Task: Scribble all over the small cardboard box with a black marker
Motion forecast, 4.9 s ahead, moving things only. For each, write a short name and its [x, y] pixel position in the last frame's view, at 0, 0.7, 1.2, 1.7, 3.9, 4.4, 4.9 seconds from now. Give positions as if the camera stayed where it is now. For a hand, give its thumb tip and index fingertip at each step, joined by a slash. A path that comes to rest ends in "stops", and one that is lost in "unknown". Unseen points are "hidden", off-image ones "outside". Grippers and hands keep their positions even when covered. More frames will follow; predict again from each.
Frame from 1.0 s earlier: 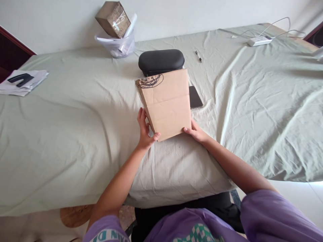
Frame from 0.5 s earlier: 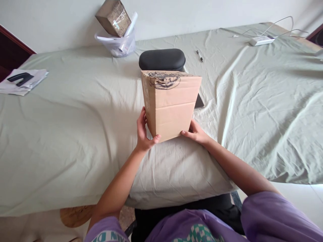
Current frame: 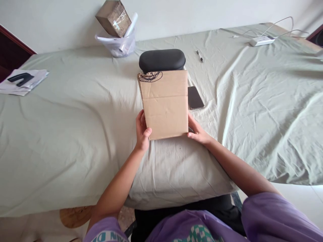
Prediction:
small cardboard box with black scribbles: [165, 105] [171, 109] [151, 110] [148, 108] hidden [169, 118] [149, 103]
black marker: hidden [196, 91] [186, 92] [176, 94] [228, 112] [214, 112] [197, 92]
left hand: [149, 130]/[145, 112] [163, 142]/[152, 112] [147, 137]/[144, 117] [146, 135]/[139, 114] unknown
right hand: [187, 134]/[182, 107] [191, 99]/[198, 93] [169, 100]/[172, 95] [173, 96]/[172, 92] [195, 103]/[194, 111] [185, 101]/[183, 109] [185, 87]/[183, 86]

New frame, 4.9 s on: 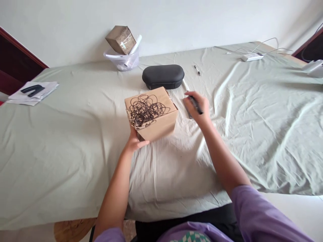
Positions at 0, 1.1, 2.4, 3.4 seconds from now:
small cardboard box with black scribbles: [152, 114] [151, 108] stops
black marker: [195, 104] [191, 108] [168, 136] [184, 110]
black marker cap: hidden [177, 102] [149, 141] [181, 101]
right hand: [184, 99]/[183, 98] [182, 102]/[182, 98] [154, 139]/[156, 140] [183, 110]/[179, 106]

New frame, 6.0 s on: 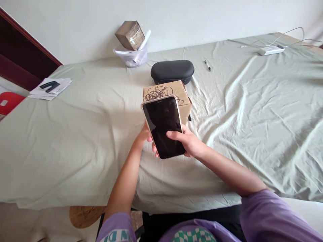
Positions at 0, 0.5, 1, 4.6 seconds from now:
small cardboard box with black scribbles: hidden hidden [165, 108] [184, 88]
smartphone: [164, 128] [166, 128] [206, 92] hidden
right hand: [166, 132]/[154, 129] [182, 116]/[154, 129] [224, 77]/[187, 86] [203, 128]/[208, 66]

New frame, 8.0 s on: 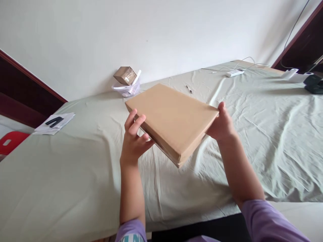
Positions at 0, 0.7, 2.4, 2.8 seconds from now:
small cardboard box with black scribbles: [171, 123] [154, 121] [163, 106] [173, 104]
right hand: [223, 98]/[187, 100] [189, 170]/[183, 111] [161, 159]/[196, 104] [185, 139]/[224, 92]

